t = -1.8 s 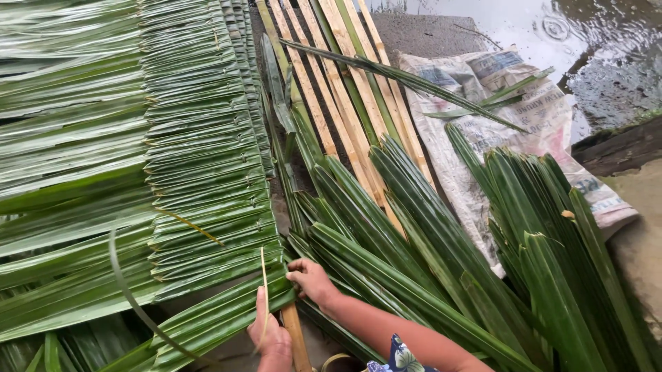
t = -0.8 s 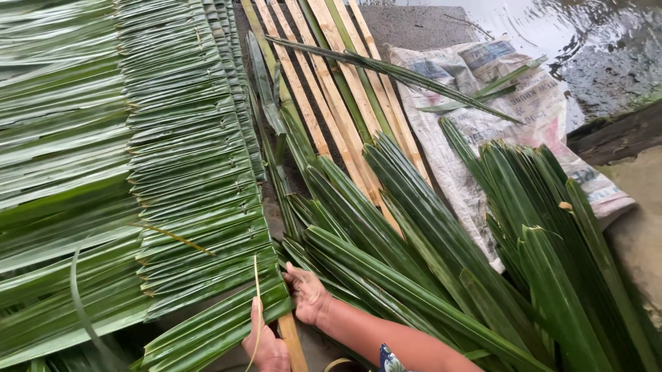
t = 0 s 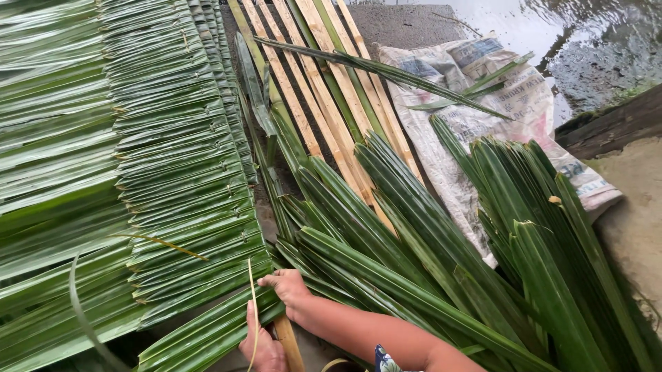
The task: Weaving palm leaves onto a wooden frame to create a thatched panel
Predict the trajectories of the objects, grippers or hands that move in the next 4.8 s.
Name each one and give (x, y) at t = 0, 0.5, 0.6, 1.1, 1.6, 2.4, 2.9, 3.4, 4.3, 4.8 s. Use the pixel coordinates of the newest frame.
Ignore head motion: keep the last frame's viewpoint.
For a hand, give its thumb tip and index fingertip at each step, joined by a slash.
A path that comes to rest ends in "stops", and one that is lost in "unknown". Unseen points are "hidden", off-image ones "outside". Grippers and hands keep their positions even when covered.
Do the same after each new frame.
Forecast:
thatched palm panel on wooden slat: (181, 176) (181, 176) (181, 176) (181, 176) (181, 176) (181, 176) (181, 176) (181, 176) (189, 211) (188, 214)
folded green palm leaves: (207, 333) (206, 332) (206, 332) (207, 332) (213, 330) (211, 322) (211, 318) (211, 322) (208, 308) (202, 306)
left hand: (248, 302)/(256, 309) (247, 302)/(253, 307) (249, 302)/(255, 307) (254, 300)/(258, 308) (252, 294)/(256, 313) (249, 288)/(257, 307) (249, 288)/(259, 307) (252, 291)/(263, 310) (254, 281)/(259, 296) (251, 277)/(252, 286)
right hand: (257, 283)/(266, 280) (254, 283)/(261, 279) (254, 283)/(262, 280) (267, 270)/(269, 276) (277, 272)/(281, 272) (279, 269)/(283, 267) (277, 270)/(281, 267) (287, 300)/(287, 286) (282, 254)/(278, 258) (256, 271)/(263, 268)

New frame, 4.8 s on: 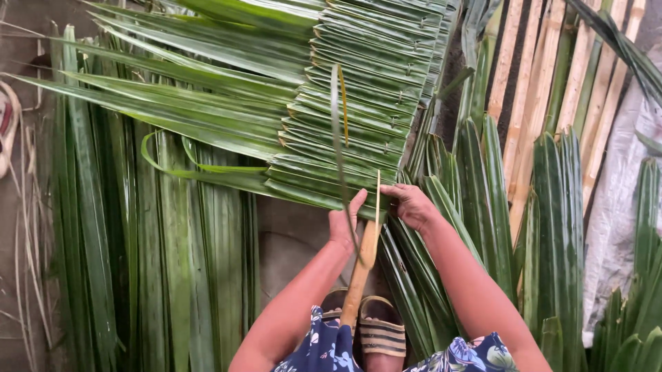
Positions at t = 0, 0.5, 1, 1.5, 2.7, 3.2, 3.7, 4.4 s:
thatched palm panel on wooden slat: (357, 98) (349, 101) (350, 101) (343, 103) (338, 108) (337, 109) (340, 103) (341, 102)
folded green palm leaves: (319, 184) (311, 184) (310, 182) (304, 179) stops
thin stitching strip: (337, 145) (337, 145) (337, 145) (337, 145) (317, 146) (406, 175) (323, 308) (316, 296)
left hand: (374, 190)/(363, 197) (365, 188)/(356, 196) (362, 184)/(346, 186) (358, 180)/(342, 183) (358, 180)/(347, 184) (355, 180)/(341, 186) (361, 176)/(346, 178) (358, 180)/(346, 181)
right hand: (378, 188)/(383, 190) (362, 189)/(368, 184) (384, 184)/(383, 188) (362, 188)/(369, 191) (326, 146)/(329, 139) (392, 149)/(395, 157) (368, 181)/(371, 182) (362, 182)/(364, 187)

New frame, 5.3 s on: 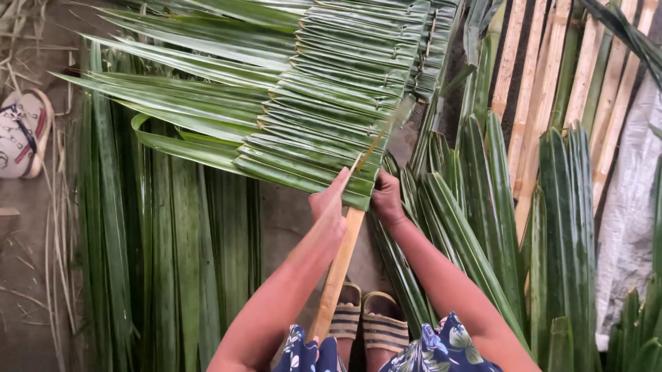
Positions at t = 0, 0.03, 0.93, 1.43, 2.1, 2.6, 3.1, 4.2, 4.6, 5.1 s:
thatched palm panel on wooden slat: (336, 98) (336, 98) (334, 104) (337, 106) (337, 102) (338, 86) (337, 83) (339, 87) (335, 99) (338, 100)
thin stitching strip: (336, 202) (326, 212) (327, 225) (329, 226) (351, 228) (359, 264) (419, 94) (358, 128) (348, 199) (327, 216)
left hand: (351, 163)/(339, 174) (352, 161)/(339, 173) (349, 170)/(334, 181) (354, 168)/(334, 186) (350, 172)/(338, 182) (341, 173)/(337, 188) (329, 166)/(321, 177) (327, 167)/(318, 175) (343, 174)/(341, 175) (348, 181)/(340, 180)
right hand: (355, 182)/(356, 176) (354, 182)/(355, 176) (364, 178)/(366, 185) (358, 183)/(365, 187) (359, 191)/(361, 184) (396, 255)/(386, 270) (444, 71)/(442, 67) (316, 154)/(318, 135) (343, 202)/(337, 197) (314, 251)/(321, 226)

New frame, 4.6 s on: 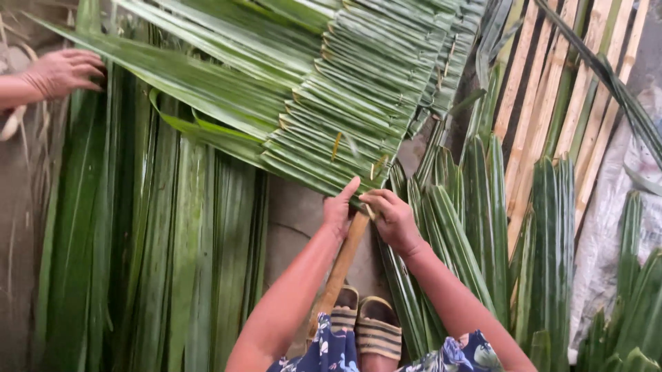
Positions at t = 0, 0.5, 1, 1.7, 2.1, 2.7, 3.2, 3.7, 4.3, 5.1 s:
thatched palm panel on wooden slat: (357, 103) (358, 104) (349, 115) (338, 134) (365, 98) (395, 77) (387, 97) stops
folded green palm leaves: (313, 167) (312, 166) (309, 165) (316, 172) (324, 164) (360, 139) (364, 133) stops
thin stitching strip: (364, 202) (359, 215) (395, 141) (472, 106) stops
long green palm leaf: (455, 243) (455, 243) (455, 243) (455, 243) (455, 243) (455, 243) (455, 243) (554, 272) (525, 288) (508, 260)
long dark green palm leaf: hidden hidden hidden hidden hidden hidden (429, 250) (429, 250) (429, 250) (453, 275)
left hand: (360, 177)/(355, 178) (362, 184)/(352, 183) (364, 178)/(348, 172) (331, 215)/(359, 233) (365, 248)/(364, 258) (396, 211)/(398, 214) (370, 215)/(383, 230) (357, 215)/(365, 212) (429, 299)/(426, 293) (420, 258)/(416, 256)
right hand: (364, 204)/(360, 198) (344, 248)/(352, 224) (337, 240)/(338, 276) (396, 206)/(396, 168) (410, 149)/(406, 135) (433, 157)/(437, 143) (458, 288)/(455, 275) (469, 289)/(488, 277) (450, 347)/(454, 339) (466, 281)/(472, 274)

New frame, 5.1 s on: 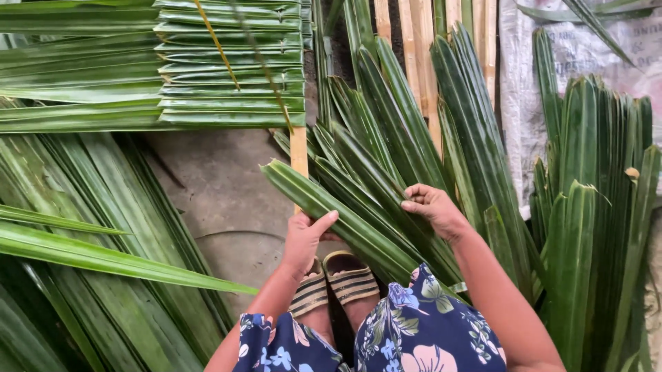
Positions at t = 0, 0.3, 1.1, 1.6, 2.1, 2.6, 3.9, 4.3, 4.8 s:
long green palm leaf: (346, 227) (292, 257) (161, 318) (138, 313) outside (232, 174) (223, 162) stops
long dark green palm leaf: (393, 202) (367, 198) (339, 197) (337, 203) (283, 182) (289, 147) (280, 140) stops
left hand: (339, 213)/(336, 212) (335, 214)/(333, 212) (327, 218)/(318, 222) (326, 214)/(300, 220) (247, 202)/(226, 188) (264, 159)/(256, 163) (290, 140)/(278, 140) stops
right hand: (401, 205)/(406, 195) (388, 219)/(389, 206) (346, 235)/(354, 227) (337, 238)/(352, 231) (349, 217)/(355, 224) (322, 152)/(323, 153) (316, 147)/(315, 142) stops

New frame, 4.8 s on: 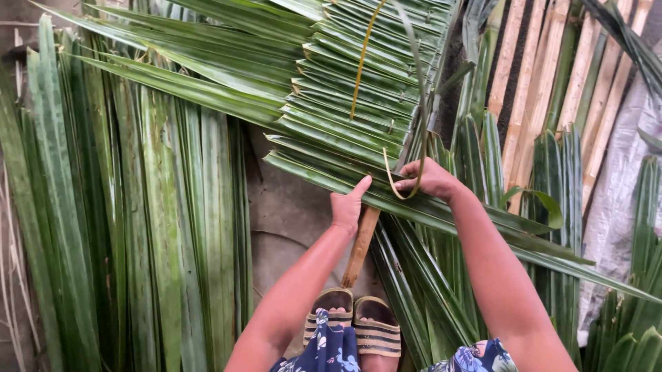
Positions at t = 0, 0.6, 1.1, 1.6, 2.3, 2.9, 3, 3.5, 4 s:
long green palm leaf: (352, 192) (349, 191) (352, 191) (350, 191) (350, 189) (344, 189) (343, 189) (331, 181) (323, 181)
long dark green palm leaf: (357, 172) (354, 171) (359, 170) (356, 171) (358, 169) (350, 170) (349, 169) (336, 158) (335, 163)
left hand: (374, 175)/(361, 171) (372, 175)/(362, 174) (373, 173)/(361, 173) (374, 172)/(361, 174) (374, 173)/(362, 172) (376, 173)/(365, 174) (376, 173)/(365, 175) (334, 175)/(380, 177) (172, 109)/(119, 104)
right hand: (393, 190)/(395, 184) (398, 183)/(411, 172) (395, 203)/(400, 186) (393, 204)/(408, 184) (384, 188)/(402, 183) (375, 177)/(382, 182) (375, 176)/(381, 178) (375, 171)/(380, 170) (386, 177)/(392, 174)

